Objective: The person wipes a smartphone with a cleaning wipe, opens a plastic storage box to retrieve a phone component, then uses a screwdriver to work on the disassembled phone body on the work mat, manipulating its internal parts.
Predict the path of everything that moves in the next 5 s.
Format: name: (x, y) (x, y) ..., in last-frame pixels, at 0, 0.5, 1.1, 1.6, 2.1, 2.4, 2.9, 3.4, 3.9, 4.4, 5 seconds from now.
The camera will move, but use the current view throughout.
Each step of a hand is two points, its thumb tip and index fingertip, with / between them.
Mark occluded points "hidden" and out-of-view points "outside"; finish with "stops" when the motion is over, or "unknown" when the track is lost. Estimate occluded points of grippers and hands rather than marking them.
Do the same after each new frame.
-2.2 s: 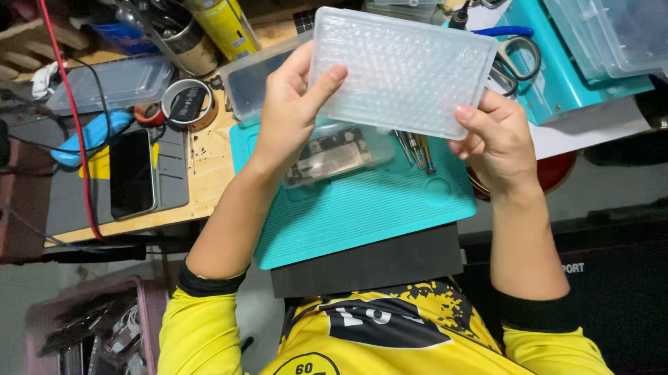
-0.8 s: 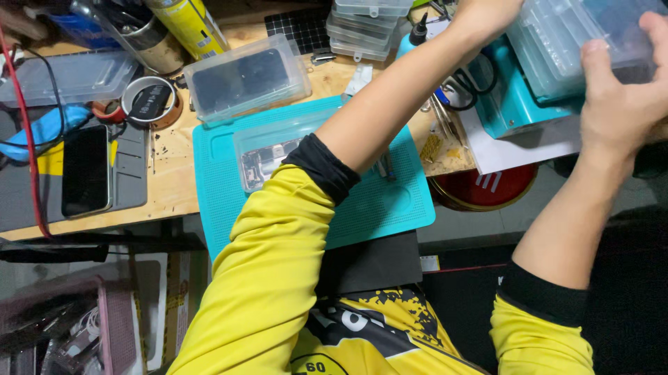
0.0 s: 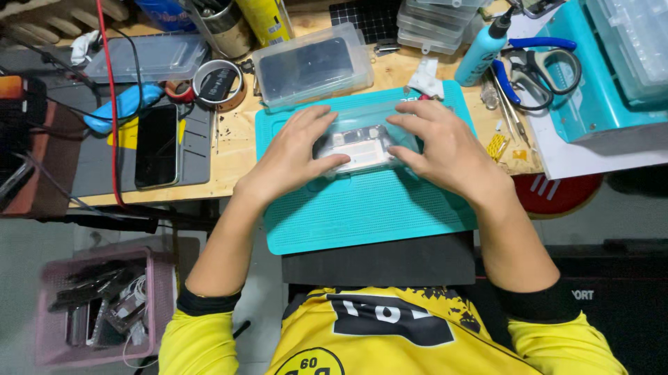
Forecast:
clear hinged plastic storage box: (360, 141) (354, 132) (354, 115) (349, 132) (329, 133) (329, 139) (334, 135) (319, 110) (316, 104) stops
disassembled pink phone body: (357, 149) (344, 141) (343, 123) (339, 138) (328, 131) (325, 139) (312, 152) (324, 139) (317, 122) (321, 120) (330, 118)
left hand: (343, 163)/(332, 113) (340, 173)/(329, 102) (346, 168)/(321, 106) (342, 180)/(325, 118) (303, 171)/(300, 104) (301, 184)/(301, 107) (304, 157)/(299, 109) (280, 86)/(266, 75) (271, 64)/(257, 58) (309, 107)/(300, 97) (330, 148)/(323, 115)
right hand: (393, 151)/(394, 118) (385, 142)/(402, 111) (387, 119)/(388, 150) (347, 171)/(350, 182) (316, 174)/(304, 156) (321, 189)/(316, 175) (308, 158)/(295, 138) (352, 174)/(352, 165) (357, 156)/(348, 152) (349, 149)/(345, 130) (372, 127)/(371, 117)

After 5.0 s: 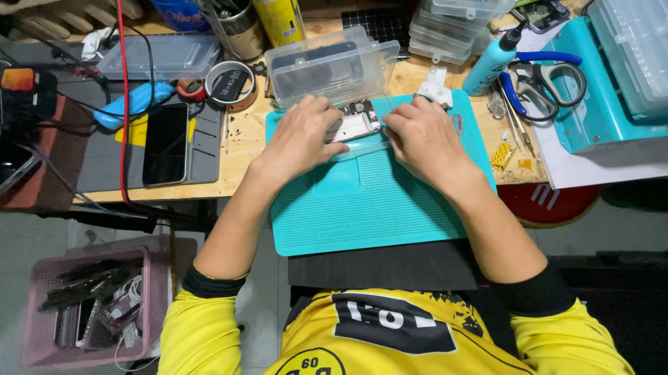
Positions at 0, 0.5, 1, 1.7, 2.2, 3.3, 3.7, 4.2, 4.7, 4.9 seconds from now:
disassembled pink phone body: (347, 123) (349, 120) (350, 97) (358, 103) (355, 95) (345, 75) stops
left hand: (344, 152)/(338, 120) (342, 139)/(336, 123) (335, 107)/(334, 100) (360, 134)/(347, 79) (355, 122)/(341, 58) (335, 90)/(344, 67) (337, 98)/(342, 86) (345, 110)/(340, 90) stops
right hand: (387, 133)/(386, 122) (386, 133)/(386, 122) (395, 115)/(399, 90) (394, 93)/(381, 92) (373, 120)/(369, 87) (362, 110)/(360, 106) (364, 114)/(364, 99) (368, 110)/(367, 94) (388, 104)/(378, 87) (384, 102)/(377, 91)

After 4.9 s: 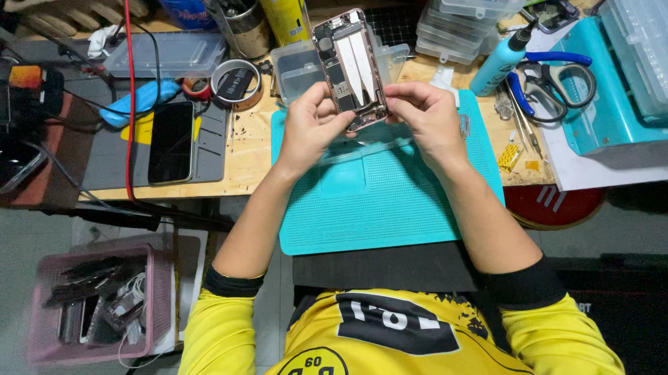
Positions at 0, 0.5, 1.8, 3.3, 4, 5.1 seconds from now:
clear hinged plastic storage box: (342, 115) (342, 115) (342, 115) (341, 108) (320, 40) (316, 54)
disassembled pink phone body: (350, 71) (334, 65) (397, 188) (382, 175) (376, 173) (371, 143)
brass precision screwdriver: (464, 148) (464, 148) (464, 148) (422, 136) hidden hidden
left hand: (350, 113)/(350, 91) (328, 97)/(328, 76) (384, 189)/(385, 167) (280, 88)/(279, 96) (261, 37)/(256, 39) (364, 180)/(352, 125)
right hand: (392, 102)/(385, 91) (385, 145)/(387, 131) (473, 129)/(475, 119) (409, 159)/(425, 145) (400, 192)/(383, 138) (387, 164)/(380, 108)

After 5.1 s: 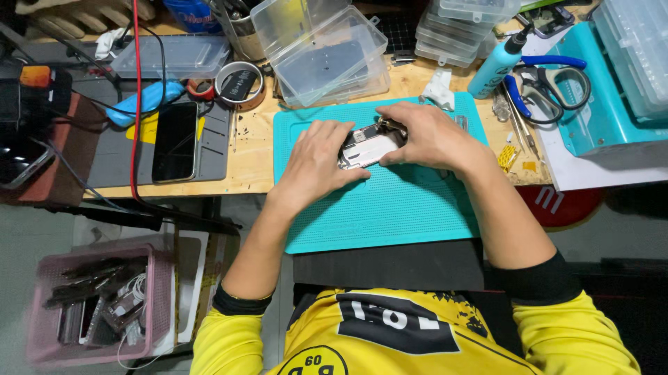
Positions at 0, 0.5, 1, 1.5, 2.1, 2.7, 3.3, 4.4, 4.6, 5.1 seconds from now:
disassembled pink phone body: (371, 144) (372, 137) (366, 131) (369, 136) (368, 141) (365, 142) (369, 149) stops
brass precision screwdriver: hidden (428, 96) (456, 81) (408, 87) (378, 100) (369, 100) (366, 98) stops
left hand: (364, 179)/(352, 126) (356, 160)/(353, 106) (354, 156)/(336, 78) (358, 161)/(344, 89) (359, 167)/(347, 95) (365, 162)/(350, 101) (361, 124)/(364, 117) stops
right hand: (386, 164)/(380, 110) (414, 91)/(407, 115) (455, 74)/(448, 77) (401, 101)/(418, 56) (374, 114)/(371, 67) (365, 111)/(355, 75) (358, 107)/(353, 73) (364, 105)/(350, 68) (362, 104)/(357, 69) (361, 109)/(350, 72)

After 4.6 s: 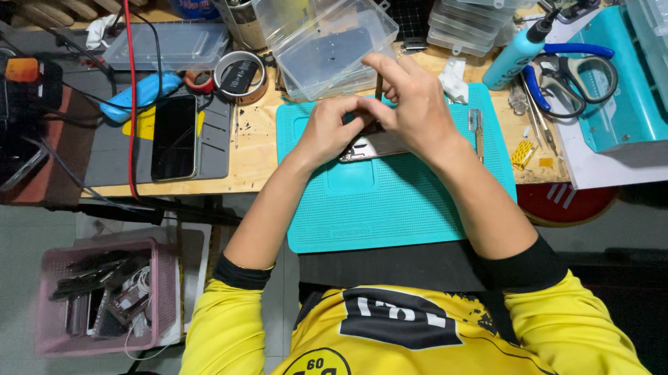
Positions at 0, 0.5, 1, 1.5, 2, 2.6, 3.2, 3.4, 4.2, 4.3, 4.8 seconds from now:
clear hinged plastic storage box: (329, 42) (329, 42) (329, 42) (329, 42) (329, 42) (329, 42) (329, 42) (327, 48) (330, 55) stops
brass precision screwdriver: (379, 89) (376, 89) (379, 88) (381, 88) (381, 92) (381, 89) (381, 89) (380, 89) (385, 84) (382, 83) (361, 48)
left hand: (367, 118)/(376, 110) (369, 117)/(374, 109) (363, 116)/(372, 106) (362, 115)/(371, 105) (368, 139)/(365, 109) (365, 162)/(349, 109) (323, 107)/(307, 78) (311, 90)/(310, 85) (366, 157)/(349, 118) (367, 164)/(349, 113) (363, 165)/(343, 106)
right hand: (373, 98)/(368, 60) (371, 103)/(361, 64) (376, 98)/(366, 58) (373, 102)/(370, 56) (373, 106)/(370, 55) (379, 104)/(370, 58) (373, 104)/(368, 54) (373, 106)/(369, 55) (374, 106)/(369, 51) (374, 108)/(369, 51) (361, 44)/(360, 36)

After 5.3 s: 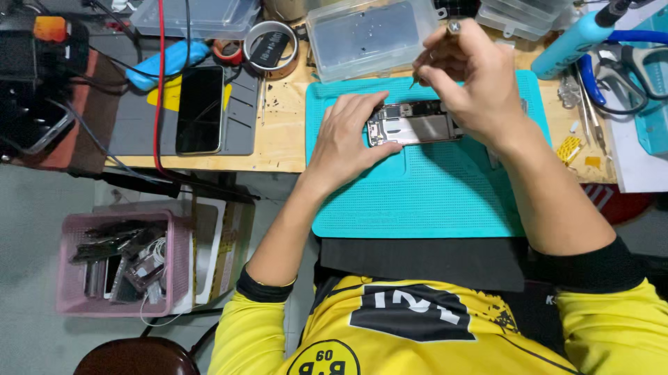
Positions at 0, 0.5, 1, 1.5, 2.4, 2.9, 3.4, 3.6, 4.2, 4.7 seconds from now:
disassembled pink phone body: (413, 123) (415, 124) (415, 123) (412, 122) (425, 121) stops
brass precision screwdriver: (434, 53) (446, 73) (441, 19) (438, 11) (469, 79) (454, 82) (447, 80) (453, 76) (454, 76) (450, 83)
left hand: (397, 150)/(384, 92) (397, 151)/(384, 93) (395, 152)/(386, 95) (393, 155)/(388, 90) (441, 141)/(436, 83) (442, 136)/(434, 89) (438, 137)/(427, 105) (439, 139)/(434, 102) (443, 140)/(436, 99) (441, 140)/(432, 107)
right hand: (430, 66)/(434, 49) (433, 87)/(445, 66) (435, 31)/(439, 18) outside/(439, 8) (456, 94)/(476, 42) (437, 96)/(449, 51) (439, 89)/(438, 49) (441, 86)/(444, 49) (440, 88)/(443, 51) (437, 94)/(442, 52)

